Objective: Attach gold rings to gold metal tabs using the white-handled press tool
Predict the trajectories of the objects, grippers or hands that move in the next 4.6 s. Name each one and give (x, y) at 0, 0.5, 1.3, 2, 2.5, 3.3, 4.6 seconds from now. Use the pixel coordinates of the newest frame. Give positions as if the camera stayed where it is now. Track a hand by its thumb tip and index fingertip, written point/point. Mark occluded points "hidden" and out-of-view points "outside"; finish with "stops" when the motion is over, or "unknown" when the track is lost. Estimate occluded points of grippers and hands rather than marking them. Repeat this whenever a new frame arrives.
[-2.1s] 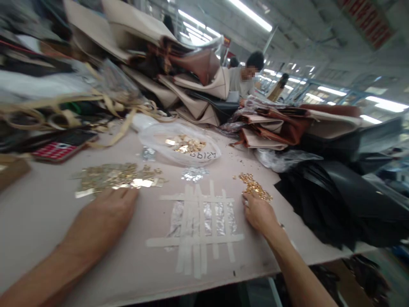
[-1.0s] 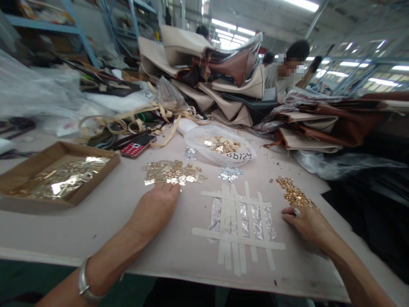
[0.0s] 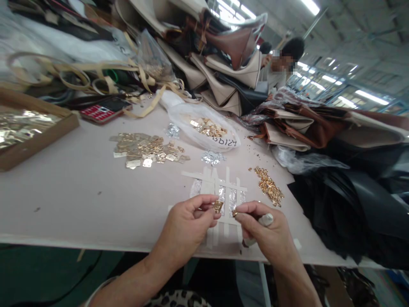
white-handled press tool: (259, 227) (250, 224) (239, 217) (231, 171) (219, 160) (226, 160) (220, 160)
gold metal tab: (218, 206) (221, 209) (217, 209) (202, 210) (201, 212) stops
small gold ring: (235, 213) (221, 214) (216, 213) hidden hidden hidden hidden
left hand: (222, 210)/(220, 201) (223, 214)/(225, 208) (216, 216)/(221, 215) (199, 219)/(206, 217) (194, 230)/(206, 217) (191, 228)/(205, 219) (191, 227)/(205, 219)
right hand: (237, 213)/(236, 214) (225, 214)/(223, 218) (220, 211)/(219, 212) (224, 173)/(221, 173) (215, 165)/(215, 168) (218, 166)/(217, 167) (214, 166)/(212, 167)

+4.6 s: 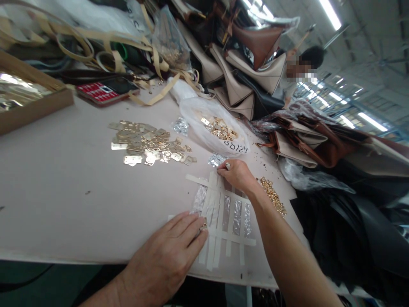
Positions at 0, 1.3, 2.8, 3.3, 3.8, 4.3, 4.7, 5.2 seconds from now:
white-handled press tool: (228, 166) (229, 215) (230, 227) (219, 224) (234, 224) (250, 250) (249, 247) (234, 234)
gold metal tab: (203, 228) (204, 226) (206, 226) (204, 227) (203, 224) (207, 233) (210, 240) (208, 240)
left hand: (193, 245)/(209, 236) (198, 246)/(206, 236) (196, 246)/(208, 236) (196, 247)/(206, 237) (193, 245)/(203, 240) (204, 229)/(212, 229) (211, 268)/(212, 263) (202, 267)/(211, 251)
right hand: (220, 172)/(218, 172) (216, 218)/(209, 220) (268, 209)/(255, 217) (255, 209)/(242, 218) (259, 211)/(244, 224) (284, 223)/(270, 234) (289, 223)/(279, 229) (270, 208)/(263, 216)

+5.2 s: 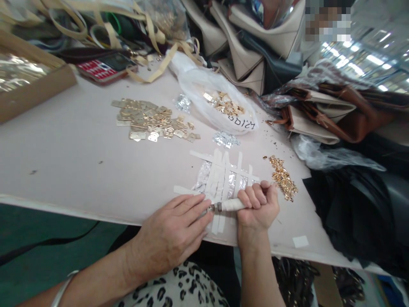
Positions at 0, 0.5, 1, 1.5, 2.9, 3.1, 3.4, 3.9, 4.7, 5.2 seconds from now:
white-handled press tool: (236, 204) (232, 203) (223, 209) (227, 212) (288, 191) (285, 194) (283, 191) (285, 196) (241, 205) (241, 209)
gold metal tab: hidden hidden hidden hidden hidden hidden hidden (153, 140) (213, 189) (214, 193)
left hand: (205, 228)/(213, 217) (206, 227)/(212, 216) (197, 229)/(203, 223) (190, 224)/(200, 226) unknown
right hand: (275, 180)/(266, 187) (271, 176)/(263, 184) (267, 203)/(245, 218) (213, 210)/(210, 201) (273, 190)/(273, 189) (271, 193)/(271, 197) (273, 194)/(274, 201) (274, 196)/(272, 199) (216, 197)/(211, 197) (216, 201)/(212, 202)

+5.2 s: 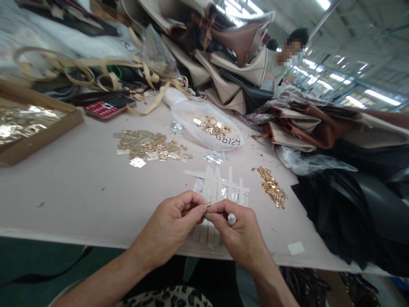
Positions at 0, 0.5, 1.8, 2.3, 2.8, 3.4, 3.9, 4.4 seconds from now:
white-handled press tool: (231, 219) (230, 223) (222, 225) (226, 159) (230, 159) (224, 206) (218, 208) hidden
gold metal tab: (207, 207) (209, 208) (203, 213) (200, 214) (200, 215) (201, 215) (199, 218) (200, 214)
left hand: (209, 206)/(206, 214) (209, 206)/(208, 216) (199, 227)/(210, 221) (194, 226)/(204, 221) (197, 231)/(205, 221) (198, 231)/(203, 223) (198, 232)/(203, 223) (198, 232)/(201, 227)
right hand: (209, 214)/(205, 216) (212, 215)/(208, 219) (213, 222)/(206, 216) (221, 163)/(218, 163) (221, 165)/(220, 168) (211, 214)/(203, 213) (208, 216)/(200, 218) (210, 210)/(202, 212)

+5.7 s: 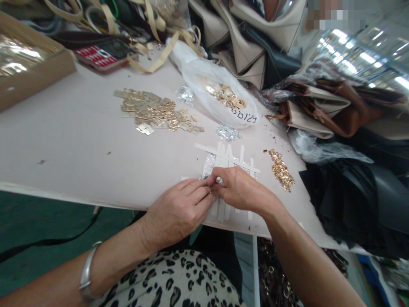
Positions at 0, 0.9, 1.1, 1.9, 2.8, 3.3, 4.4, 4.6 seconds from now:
white-handled press tool: (220, 181) (237, 189) (237, 190) (235, 190) (235, 189) (217, 178) (258, 209) (254, 210)
left hand: (209, 205)/(216, 196) (208, 203)/(215, 197) (209, 203)/(216, 196) (206, 205)/(214, 195) (207, 204)/(213, 199) (206, 203)/(211, 198) (220, 198)/(211, 204) (215, 195)/(216, 195)
right hand: (217, 187)/(209, 186) (275, 166)/(264, 175) (270, 169)/(265, 176) (266, 170)/(263, 174) (285, 171)/(270, 175) (242, 173)/(228, 184) (301, 191)/(286, 200) (297, 190)/(285, 200)

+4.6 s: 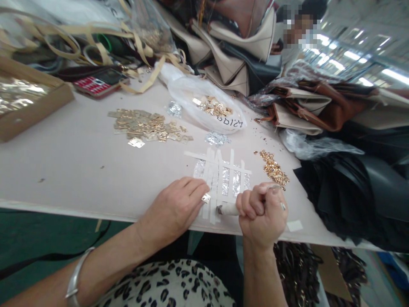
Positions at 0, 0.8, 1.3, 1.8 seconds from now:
white-handled press tool: (235, 209) (233, 199) (229, 196) (205, 187)
left hand: (204, 199)/(206, 199) (200, 218)/(210, 210) stops
right hand: (273, 186)/(262, 196) (270, 176)/(262, 184) (257, 172)/(253, 178) (231, 179)/(221, 189)

